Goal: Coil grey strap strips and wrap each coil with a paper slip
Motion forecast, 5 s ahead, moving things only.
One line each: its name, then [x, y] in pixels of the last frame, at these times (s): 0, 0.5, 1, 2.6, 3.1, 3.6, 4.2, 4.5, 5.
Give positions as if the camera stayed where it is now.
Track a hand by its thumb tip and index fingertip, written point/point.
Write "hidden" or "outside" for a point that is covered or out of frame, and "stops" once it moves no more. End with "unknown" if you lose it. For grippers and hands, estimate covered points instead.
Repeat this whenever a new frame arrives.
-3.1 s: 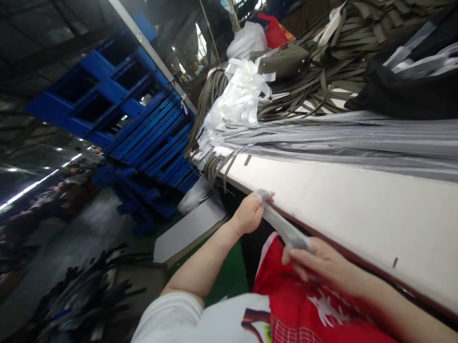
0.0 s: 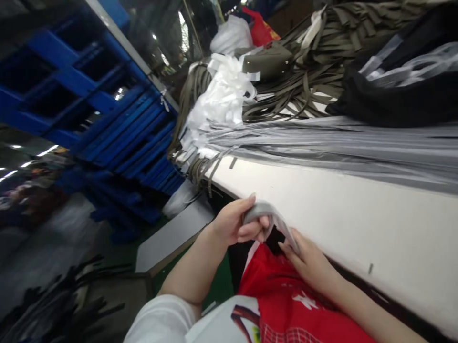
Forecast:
grey strap strip: [268, 212] [260, 215] [230, 206] [245, 159] [293, 223] [293, 220] [318, 287] [322, 300] [324, 299]
left hand: [256, 195]/[267, 224] [246, 214]/[242, 231] [209, 183]/[208, 216] [218, 145]/[236, 144] [288, 227]/[272, 233] [273, 202]/[293, 216] [326, 272]/[332, 281] [335, 285]/[340, 295] [332, 277]/[336, 284]
right hand: [281, 247]/[274, 235] [283, 223]/[284, 218] [268, 226]/[259, 225] [271, 231]/[272, 244] [313, 241]/[317, 246] [300, 233]/[289, 237] [318, 302]/[313, 280] [449, 280]/[457, 277] outside

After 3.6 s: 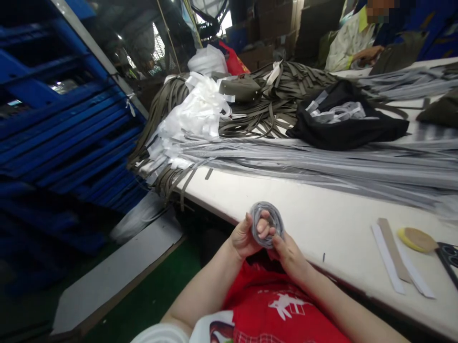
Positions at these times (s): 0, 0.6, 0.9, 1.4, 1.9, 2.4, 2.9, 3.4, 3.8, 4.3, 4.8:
grey strap strip: [266, 224] [288, 282] [292, 293] [294, 292] [296, 293] [277, 283] [273, 285] [276, 282] stops
brown and white paper slip: [394, 250] [394, 250] [394, 250] [387, 235] [388, 238] [368, 236] [295, 249] [304, 224] stops
white paper slip: [415, 272] [415, 272] [411, 265] [406, 256] [402, 248] [371, 233] [394, 250] stops
left hand: [250, 208]/[266, 220] [294, 266]/[299, 274] [301, 277]/[305, 286] [298, 270]/[302, 277] [303, 273]/[305, 282] [284, 262]/[285, 268] [280, 262]/[283, 270] [282, 260]/[285, 269] stops
right hand: [272, 235]/[263, 241] [290, 295]/[285, 278] [365, 255]/[369, 253] [394, 254]/[395, 260] [383, 250]/[390, 250] [386, 250]/[386, 250] [310, 264]/[300, 257] [315, 236]/[311, 225] [315, 237]/[313, 235] stops

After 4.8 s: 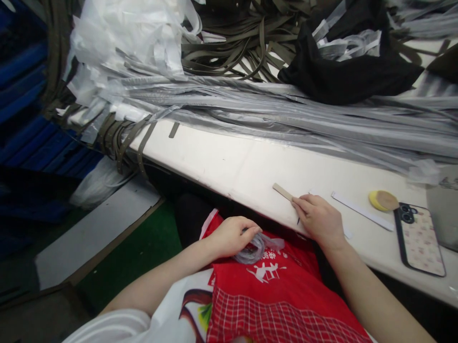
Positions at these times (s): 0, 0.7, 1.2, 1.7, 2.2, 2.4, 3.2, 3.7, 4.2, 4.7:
grey strap strip: [251, 248] [251, 247] [247, 246] [245, 249] [245, 251] [246, 250] [254, 262] [250, 256] [248, 257] [292, 225]
brown and white paper slip: [286, 194] [286, 192] [279, 211] [256, 242] [263, 252] [258, 250] [257, 245] [254, 238] [250, 244] [295, 234]
brown and white paper slip: hidden [285, 193] [295, 200] stops
left hand: [259, 229]/[263, 233] [259, 229]/[263, 234] [254, 227]/[257, 232] [254, 228]/[255, 234] [253, 231]/[256, 236] [254, 231]/[256, 237] [258, 245]/[258, 249] [255, 240]/[251, 241] [256, 252]/[252, 245] [299, 230]/[290, 224]
right hand: [295, 203]/[294, 202] [297, 202]/[296, 202] [296, 219]/[294, 217] [260, 251]/[266, 257] [259, 251]/[263, 252] [261, 247]/[266, 252] [252, 231]/[254, 242] [256, 236]/[257, 239] [258, 243]/[255, 246] [431, 246]/[435, 231]

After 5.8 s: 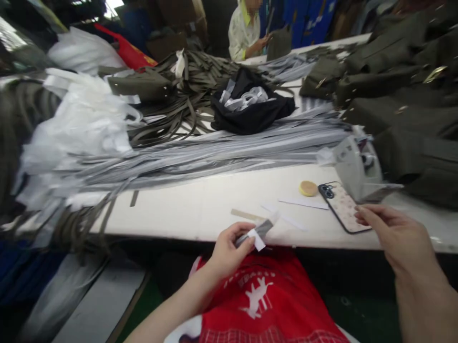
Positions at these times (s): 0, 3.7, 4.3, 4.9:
grey strap strip: hidden [205, 162] [221, 242] [170, 259]
left hand: [255, 241]/[254, 232] [210, 160]/[207, 155] [235, 255]/[219, 251] [114, 227]/[141, 218]
right hand: [349, 212]/[351, 212] [256, 226]/[253, 217] [268, 188]/[254, 191] [200, 278]/[212, 287]

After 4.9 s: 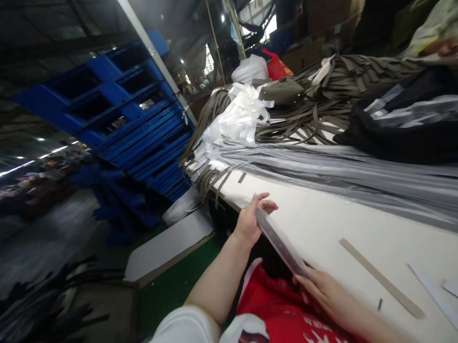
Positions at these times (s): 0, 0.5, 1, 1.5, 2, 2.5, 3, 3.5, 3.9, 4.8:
grey strap strip: [278, 242] [284, 247] [287, 261] [294, 253] [289, 261] [273, 249] [274, 239] [233, 218] [235, 217] [218, 214]
left hand: [257, 194]/[268, 197] [272, 214]/[284, 221] [267, 213]/[287, 221] [280, 222]/[296, 226] [289, 242]/[291, 247] [276, 249]/[285, 266] [269, 254]/[265, 272] [213, 203]/[204, 238] [235, 218]/[237, 213] [187, 190]/[214, 191]
right hand: [295, 279]/[300, 297] [296, 265]/[290, 278] [298, 266]/[296, 286] [308, 264]/[305, 289] [305, 271]/[310, 292] [284, 267]/[278, 270] [286, 234]/[289, 237] [261, 235]/[252, 227] [269, 249]/[264, 262] [248, 271]/[246, 280]

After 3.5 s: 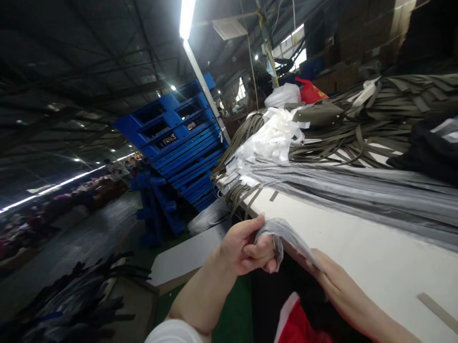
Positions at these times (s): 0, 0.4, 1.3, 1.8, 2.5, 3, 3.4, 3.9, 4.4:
grey strap strip: [278, 233] [281, 233] [265, 227] [300, 278] [315, 260] [276, 245] [275, 209] [343, 316] [353, 295]
left hand: [262, 215]/[258, 247] [284, 234]/[281, 230] [243, 198]/[264, 203] [300, 255]/[289, 300] [301, 258]/[283, 271] [271, 221]/[264, 250] [259, 193]/[276, 200] [351, 324]/[316, 323] [326, 258]/[354, 297]
right hand: [307, 260]/[293, 249] [327, 276]/[316, 291] [296, 298]/[290, 311] unknown

